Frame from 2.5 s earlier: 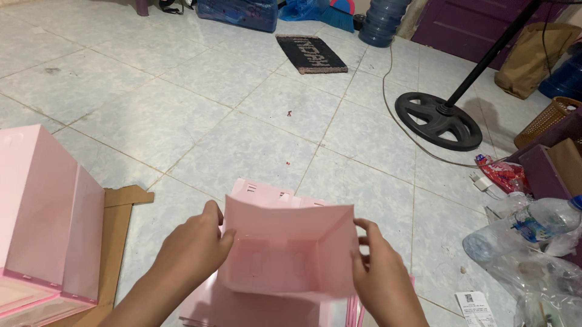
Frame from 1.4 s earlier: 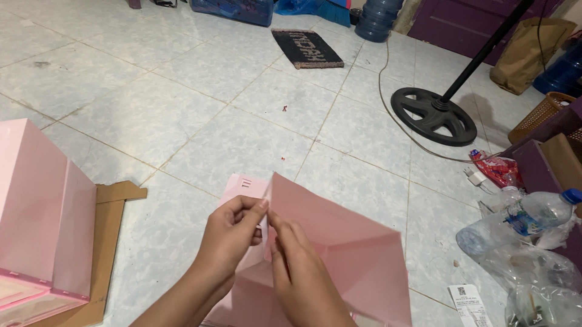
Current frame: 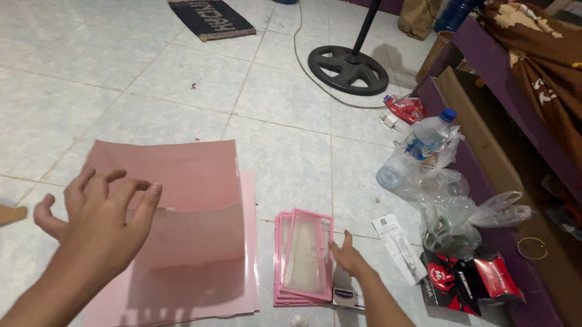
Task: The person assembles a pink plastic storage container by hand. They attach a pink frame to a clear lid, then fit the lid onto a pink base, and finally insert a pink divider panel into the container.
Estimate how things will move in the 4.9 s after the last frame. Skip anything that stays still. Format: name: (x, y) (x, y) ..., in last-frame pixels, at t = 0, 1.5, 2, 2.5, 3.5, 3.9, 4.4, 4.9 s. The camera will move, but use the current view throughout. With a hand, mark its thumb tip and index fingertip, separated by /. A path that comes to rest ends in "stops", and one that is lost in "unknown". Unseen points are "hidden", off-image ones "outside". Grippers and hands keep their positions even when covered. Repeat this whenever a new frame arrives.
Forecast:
pink frame with clear hinged lid: (308, 254) (201, 119) (155, 166) (176, 157) (200, 154) (210, 156) (152, 153) (142, 162)
left hand: (155, 200)/(146, 194) (61, 140)/(145, 140) (48, 160)/(102, 156) (74, 156)/(124, 158) (118, 153)/(122, 140) (139, 180)/(138, 145) outside/(42, 144) outside/(54, 162)
right hand: (329, 242)/(349, 230) (248, 109)/(253, 106) (210, 153)/(199, 151) (231, 144)/(210, 140) (239, 164)/(261, 142) (251, 157)/(277, 140) (208, 201)/(218, 193) (292, 133)/(251, 127)

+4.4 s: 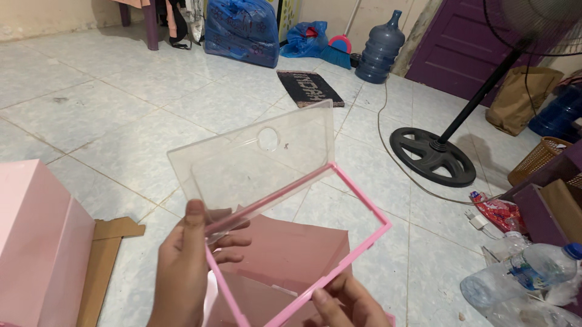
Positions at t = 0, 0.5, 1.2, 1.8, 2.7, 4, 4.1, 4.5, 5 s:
pink folded plastic box body: (282, 271) (282, 271) (282, 271) (282, 271) (299, 289) (296, 287) (291, 283) (297, 277) (289, 281)
pink frame with clear hinged lid: (293, 238) (299, 254) (285, 243) (289, 254) (304, 268) (304, 265) (298, 260) (303, 248) (294, 252)
left hand: (191, 201)/(228, 218) (187, 207)/(228, 232) (223, 211)/(235, 209) (232, 262)/(225, 231) (242, 267)/(237, 242) (238, 277)/(234, 243) (230, 269)/(239, 229) (250, 306)/(269, 286) (235, 290)/(234, 272)
right hand: (320, 290)/(323, 279) (437, 264)/(385, 238) (359, 265)/(372, 247) (339, 289)/(357, 270) (259, 320)/(251, 305) (283, 315)/(264, 291) (297, 311)/(282, 290) (307, 299)/(301, 291) (297, 304)/(295, 286)

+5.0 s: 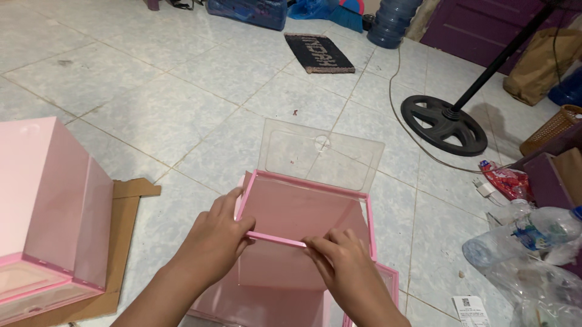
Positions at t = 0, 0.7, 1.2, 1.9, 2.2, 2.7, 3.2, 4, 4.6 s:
pink frame with clear hinged lid: (307, 207) (317, 209) (311, 217) (312, 212) (316, 213) (318, 205) (320, 205) (311, 205) (312, 214)
left hand: (251, 240)/(250, 224) (239, 248)/(250, 234) (240, 251)/(247, 236) (249, 244)/(254, 225) (247, 238)/(263, 196) (244, 243)/(255, 195) (246, 246)/(258, 203) (254, 263)/(239, 181) (242, 262)/(254, 241)
right hand: (311, 253)/(308, 239) (322, 257)/(315, 241) (318, 263)/(314, 247) (259, 243)/(259, 232) (258, 245)/(256, 235) (263, 241)/(258, 235) (261, 243)/(260, 239) (256, 249)/(256, 243) (255, 258)/(247, 237)

